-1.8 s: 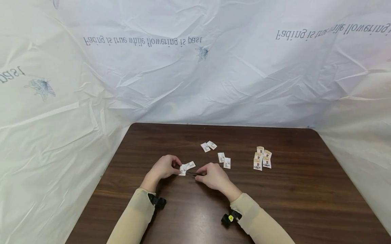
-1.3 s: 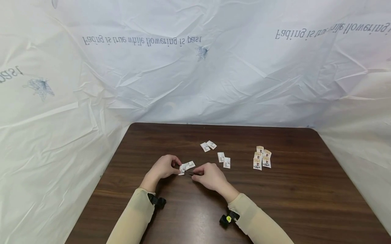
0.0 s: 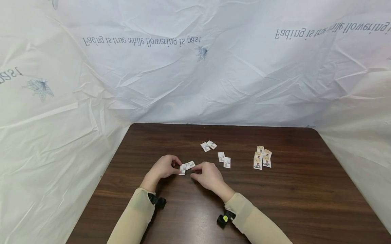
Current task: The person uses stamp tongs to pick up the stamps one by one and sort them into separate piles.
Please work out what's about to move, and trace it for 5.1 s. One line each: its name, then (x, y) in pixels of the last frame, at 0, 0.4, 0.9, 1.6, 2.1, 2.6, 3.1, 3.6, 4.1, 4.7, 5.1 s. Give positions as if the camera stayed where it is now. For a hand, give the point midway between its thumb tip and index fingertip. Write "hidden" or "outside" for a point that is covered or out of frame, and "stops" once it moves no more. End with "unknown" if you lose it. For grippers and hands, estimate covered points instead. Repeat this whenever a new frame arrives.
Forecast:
metal stamp tongs: (191, 171) (191, 170) (191, 170) (192, 171) (192, 170) (192, 171) (192, 170) (192, 170) (194, 169) (201, 169) (214, 169)
white postage stamp: (183, 170) (183, 170) (183, 169) (183, 170) (182, 170) (183, 170) (183, 169) (183, 169) (184, 167) (192, 166) (204, 166)
right hand: (191, 174) (192, 173) (192, 173) (193, 173) (193, 173) (193, 173) (193, 173) (194, 172) (195, 171) (204, 171) (217, 172)

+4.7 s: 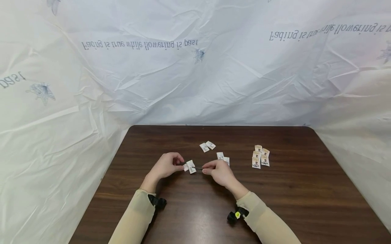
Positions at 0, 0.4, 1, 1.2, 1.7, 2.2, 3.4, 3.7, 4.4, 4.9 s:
metal stamp tongs: (200, 169) (213, 169) (226, 168) (227, 167) (228, 166) (228, 165) (229, 165) (230, 164) (230, 163) (219, 167)
white postage stamp: (191, 167) (203, 166) (216, 164) (218, 163) stops
right hand: (203, 171) (216, 171) (230, 169) (231, 169) (232, 168) (233, 168) (233, 167) (234, 167) (235, 166) (220, 169)

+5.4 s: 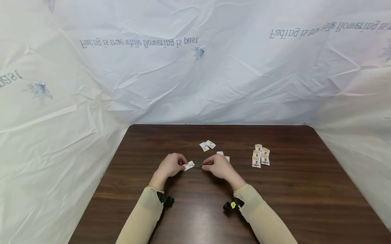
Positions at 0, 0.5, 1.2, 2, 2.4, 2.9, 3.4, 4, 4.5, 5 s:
metal stamp tongs: (200, 165) (199, 164) (199, 165) (199, 169) (199, 170) (200, 164) (199, 167) (199, 167) (203, 162) (214, 160)
white postage stamp: (189, 165) (189, 165) (190, 163) (190, 172) (189, 173) (192, 163) (191, 166) (191, 167) (194, 161) (205, 158)
right hand: (203, 167) (202, 165) (202, 165) (202, 170) (202, 171) (203, 165) (202, 169) (202, 168) (206, 163) (219, 162)

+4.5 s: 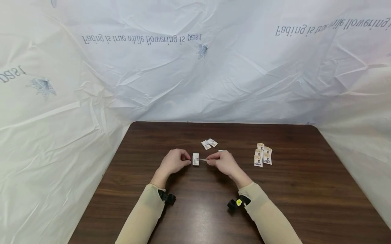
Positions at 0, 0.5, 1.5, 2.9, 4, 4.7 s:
metal stamp tongs: (205, 160) (216, 159) (235, 161) (236, 167) (234, 156) (218, 148)
white postage stamp: (195, 159) (207, 156) (225, 160) (225, 167) stops
left hand: (191, 162) (193, 162) (207, 145) stops
right hand: (208, 161) (221, 161) (238, 163) (240, 169) (239, 158) (222, 148)

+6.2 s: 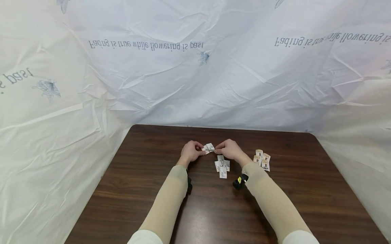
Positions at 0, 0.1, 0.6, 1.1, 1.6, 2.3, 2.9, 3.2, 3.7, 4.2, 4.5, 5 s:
metal stamp tongs: (213, 150) (213, 150) (212, 148) (213, 149) (213, 150) (213, 149) (218, 149) (220, 152) (226, 159) (218, 158) (217, 156) (217, 154)
white postage stamp: (206, 149) (207, 149) (206, 149) (206, 149) (206, 149) (206, 149) (208, 148) (210, 149) (209, 161) (209, 160) (209, 158) (210, 157)
left hand: (205, 151) (205, 151) (206, 151) (205, 151) (205, 151) (205, 151) (204, 149) (204, 149) (206, 150) (209, 160) stops
right hand: (216, 151) (216, 150) (216, 149) (216, 150) (216, 150) (216, 150) (220, 150) (224, 152) (229, 159) (222, 158) (220, 155) (222, 154)

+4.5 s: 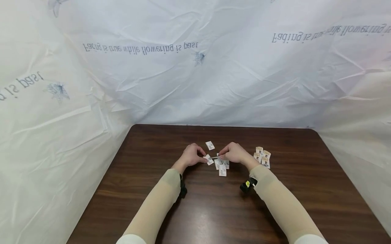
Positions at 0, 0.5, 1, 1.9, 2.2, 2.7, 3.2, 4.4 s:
metal stamp tongs: (217, 157) (217, 155) (224, 168) (223, 168) (223, 165) (238, 174) (248, 179) (249, 177)
white postage stamp: (209, 160) (210, 158) (215, 171) (214, 170) (214, 166) (227, 174) (236, 177) (235, 177)
left hand: (208, 160) (209, 160) (215, 174) (214, 171) (212, 167) (212, 164) (209, 158) (206, 154)
right hand: (221, 157) (222, 155) (228, 168) (227, 168) (228, 166) (243, 175) (253, 181) (255, 179)

